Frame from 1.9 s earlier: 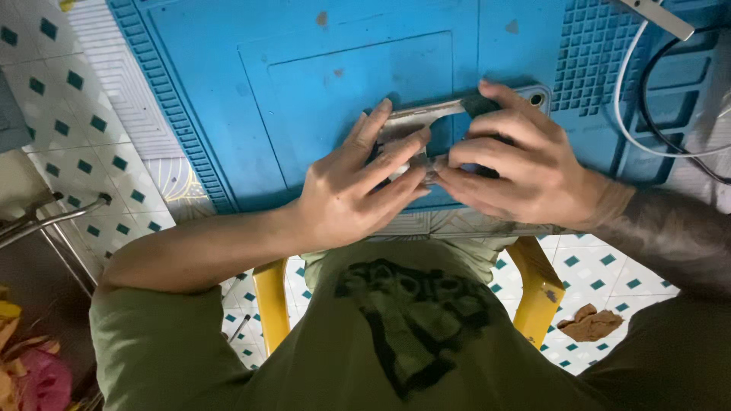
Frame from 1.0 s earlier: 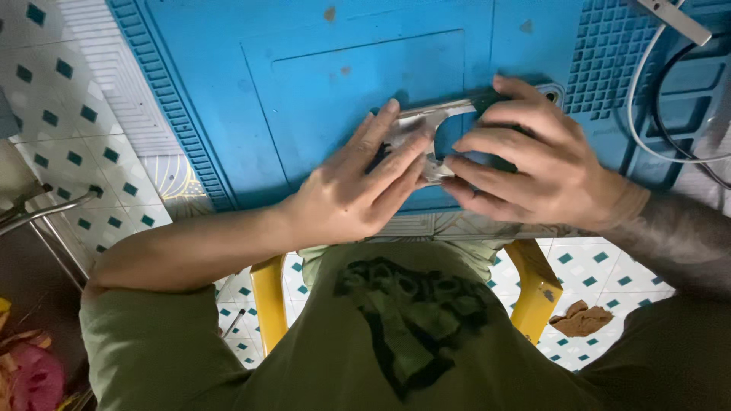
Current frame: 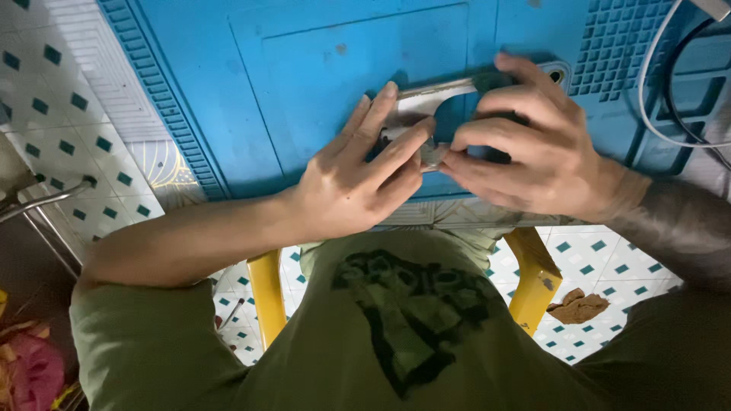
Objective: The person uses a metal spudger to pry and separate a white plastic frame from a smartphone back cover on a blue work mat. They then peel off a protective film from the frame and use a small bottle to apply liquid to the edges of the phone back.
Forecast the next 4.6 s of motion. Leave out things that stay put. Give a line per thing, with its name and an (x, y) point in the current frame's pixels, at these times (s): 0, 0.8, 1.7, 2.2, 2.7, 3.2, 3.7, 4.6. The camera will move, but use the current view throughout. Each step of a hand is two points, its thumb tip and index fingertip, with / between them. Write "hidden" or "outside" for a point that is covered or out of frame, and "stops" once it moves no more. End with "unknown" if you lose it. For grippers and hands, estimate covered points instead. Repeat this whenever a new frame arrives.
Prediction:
smartphone back cover with white frame: (468, 116) (468, 120) (469, 120) (464, 115) (464, 116) (466, 110) (463, 96) (471, 103)
thin metal prying blade: (433, 153) (428, 157) (435, 155) (435, 150) (440, 148) (433, 145) (436, 143) (443, 138)
left hand: (428, 165)/(413, 158) (416, 152)/(418, 149) (428, 163)/(412, 156) (433, 159)/(402, 164) (434, 160)/(403, 156) (434, 158)/(419, 131) (432, 141)/(427, 112) (433, 149)/(415, 139)
right hand: (434, 162)/(451, 155) (430, 166)/(441, 161) (441, 161)/(452, 157) (436, 158)/(456, 141) (443, 160)/(445, 129) (442, 155)/(454, 124) (453, 148)/(446, 127) (460, 146)/(450, 130)

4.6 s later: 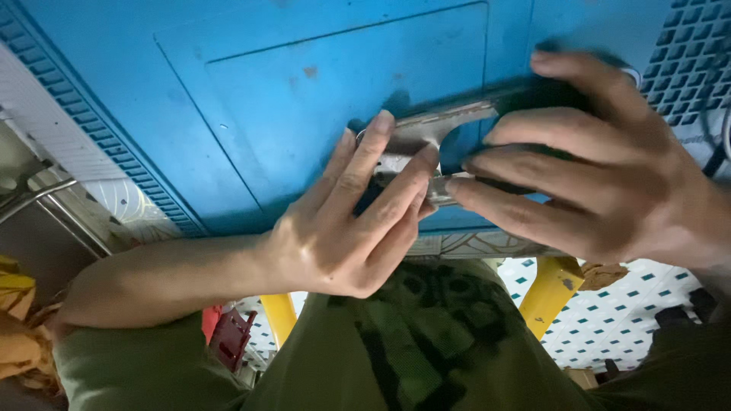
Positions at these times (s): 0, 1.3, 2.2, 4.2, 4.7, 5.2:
smartphone back cover with white frame: (485, 143) (485, 149) (484, 142) (493, 204) (500, 195) (500, 195)
thin metal prying blade: (448, 186) (440, 195) hidden hidden hidden (530, 146)
left hand: (435, 201)/(413, 186) (421, 217)/(406, 200) (426, 202)/(421, 201) outside unknown
right hand: (469, 195)/(457, 178) (452, 214)/(456, 192) (446, 191)/(470, 178) (513, 211)/(534, 210) (636, 163)/(639, 159) outside/(717, 188)

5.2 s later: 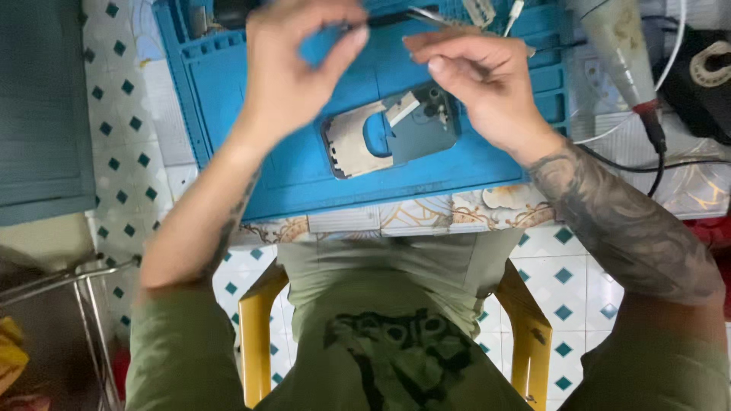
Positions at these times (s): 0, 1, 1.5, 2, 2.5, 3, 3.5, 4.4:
smartphone back cover with white frame: (389, 130) (389, 130) (389, 130) (385, 128) (372, 131) (356, 145) (371, 152) (388, 128)
thin metal prying blade: (401, 108) (401, 108) (401, 108) (396, 102) (387, 94) (420, 62) (417, 57) (425, 53)
right hand: (437, 67)/(423, 58) (452, 84)/(421, 57) (435, 90)/(439, 80) (385, 121)/(374, 108) (376, 104)/(378, 84) (423, 58)/(435, 55) (419, 51)/(420, 49) (425, 55)/(429, 42)

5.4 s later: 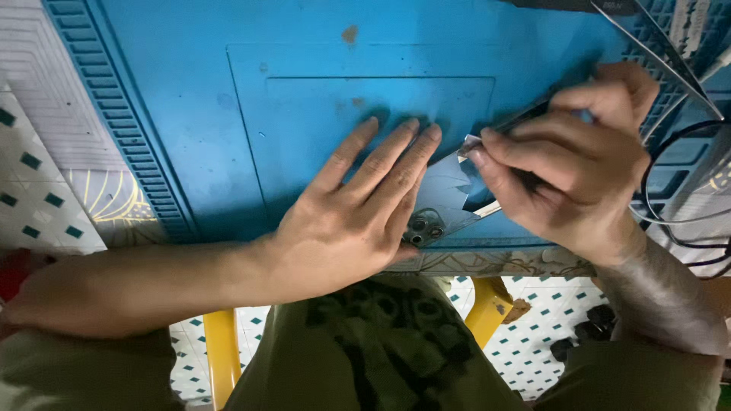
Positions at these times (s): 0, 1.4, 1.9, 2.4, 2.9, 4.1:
smartphone back cover with white frame: (480, 169) (483, 175) (479, 179) (480, 184) (474, 177) (480, 171)
thin metal prying blade: (469, 147) (484, 181) (471, 175) (473, 155) (464, 145) (465, 165)
left hand: (416, 253)/(417, 165) (438, 250)/(409, 178) (431, 255)/(409, 180) (426, 252)/(403, 178) (447, 245)/(403, 178) (456, 256)/(405, 181)
right hand: (472, 161)/(487, 145) (457, 177)/(462, 170) (462, 181)/(479, 178) (486, 153)/(496, 132) (466, 146)/(473, 122) (466, 165)/(471, 145)

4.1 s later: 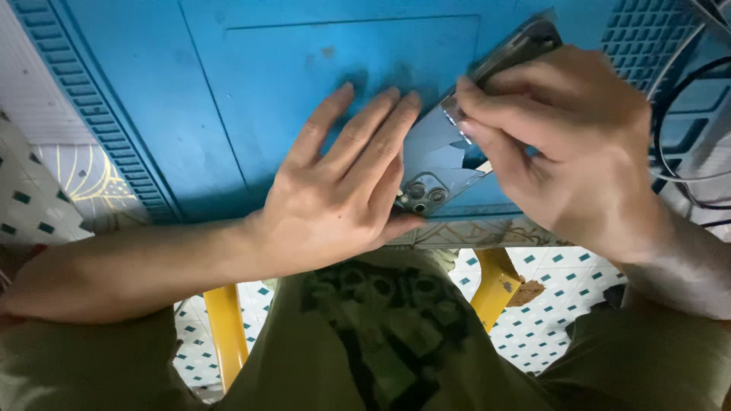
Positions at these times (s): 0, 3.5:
thin metal prying blade: (455, 116) (490, 87)
right hand: (457, 118)/(461, 94) (547, 95)/(659, 37)

